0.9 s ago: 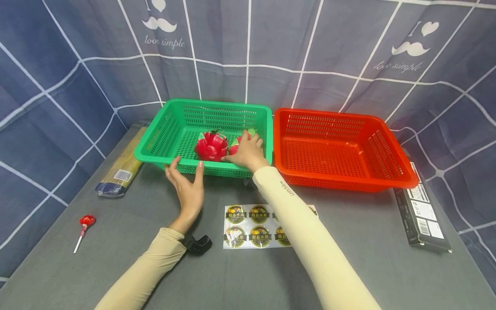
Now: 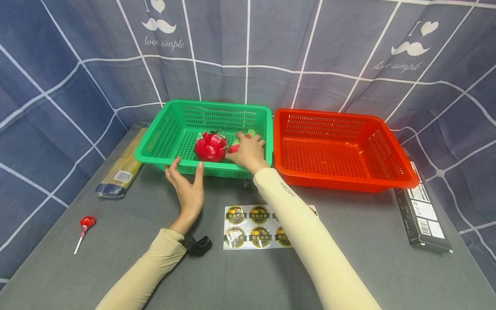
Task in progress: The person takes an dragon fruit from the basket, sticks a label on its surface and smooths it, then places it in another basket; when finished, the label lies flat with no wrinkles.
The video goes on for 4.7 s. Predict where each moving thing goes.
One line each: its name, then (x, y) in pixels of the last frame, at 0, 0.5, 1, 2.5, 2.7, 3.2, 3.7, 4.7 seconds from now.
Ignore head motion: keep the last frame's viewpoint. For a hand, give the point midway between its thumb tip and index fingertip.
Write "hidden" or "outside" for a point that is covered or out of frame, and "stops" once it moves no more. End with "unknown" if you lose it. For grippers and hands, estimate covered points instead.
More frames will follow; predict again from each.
pink dragon fruit with green tips: (239, 146) (240, 145) (238, 147) (262, 169) (267, 184) (276, 227) (280, 269) (279, 273)
right hand: (229, 144) (228, 143) (228, 141) (268, 160) (273, 178) (283, 228) (286, 269) (296, 264)

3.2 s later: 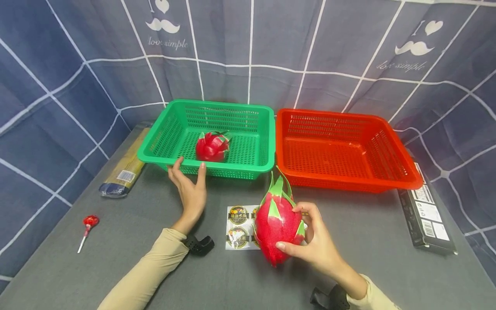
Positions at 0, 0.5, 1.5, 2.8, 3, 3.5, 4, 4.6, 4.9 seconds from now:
pink dragon fruit with green tips: (278, 226) (283, 269) (281, 272) (287, 272) stops
left hand: (189, 161) (189, 161) (189, 162) (237, 224) stops
right hand: (285, 228) (288, 269) (298, 264) (268, 192) (258, 190) (248, 198) (245, 205) stops

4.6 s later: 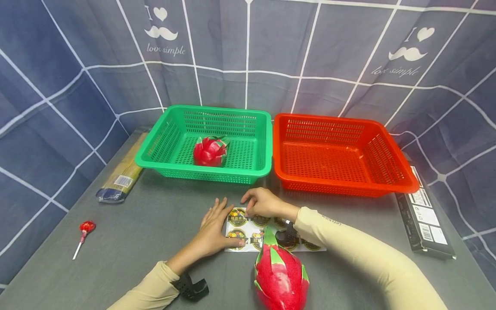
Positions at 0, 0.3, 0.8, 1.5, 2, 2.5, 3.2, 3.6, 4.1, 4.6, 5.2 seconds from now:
pink dragon fruit with green tips: (281, 276) (281, 276) (281, 276) (281, 276) (281, 276) (281, 276) (299, 279) (295, 277) (283, 256) (267, 228) (266, 227)
round gold and black label: (237, 217) (237, 217) (237, 218) (241, 214) (261, 204) (273, 206) (270, 207) (273, 204) (283, 194) (283, 214) (273, 236)
right hand: (242, 211) (241, 211) (238, 214) (241, 212) (262, 204) (274, 205) (273, 206) (276, 203) (284, 194) (287, 210) (284, 232)

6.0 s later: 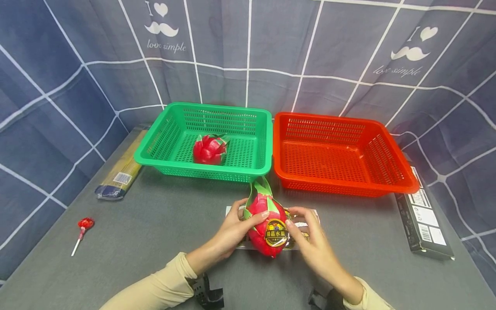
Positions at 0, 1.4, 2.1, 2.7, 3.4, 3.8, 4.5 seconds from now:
round gold and black label: (276, 232) (278, 237) (280, 236) (280, 238) (281, 239) stops
right hand: (285, 220) (282, 224) (286, 222) (282, 225) (276, 231) stops

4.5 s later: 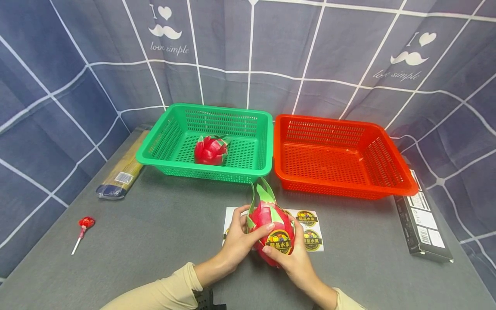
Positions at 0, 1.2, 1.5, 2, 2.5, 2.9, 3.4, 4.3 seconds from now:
pink dragon fruit with green tips: (273, 232) (274, 235) (276, 235) (302, 230) (330, 190) (315, 154) (302, 149) (298, 160)
round gold and black label: (279, 243) (279, 246) (283, 246) (318, 243) (345, 205) (326, 164) (308, 147) (299, 157)
left hand: (260, 216) (263, 218) (265, 217) (263, 210) (285, 175) stops
right hand: (274, 233) (273, 231) (276, 230) (309, 225) (339, 187) (323, 149) (305, 140) (300, 151)

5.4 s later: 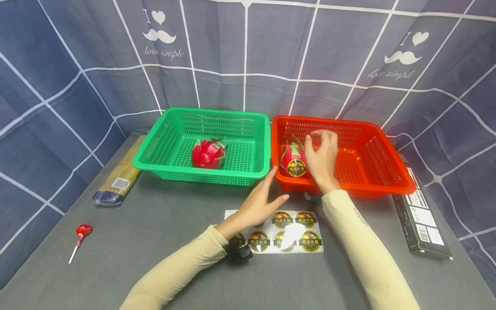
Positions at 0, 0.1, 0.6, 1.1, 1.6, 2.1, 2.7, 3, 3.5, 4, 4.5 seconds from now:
left hand: (281, 181) (276, 185) (203, 172) (171, 164) stops
right hand: (310, 135) (310, 135) (286, 165) (239, 183) (208, 151) (204, 128) (209, 130) (210, 136) (210, 141) (204, 144) (205, 145)

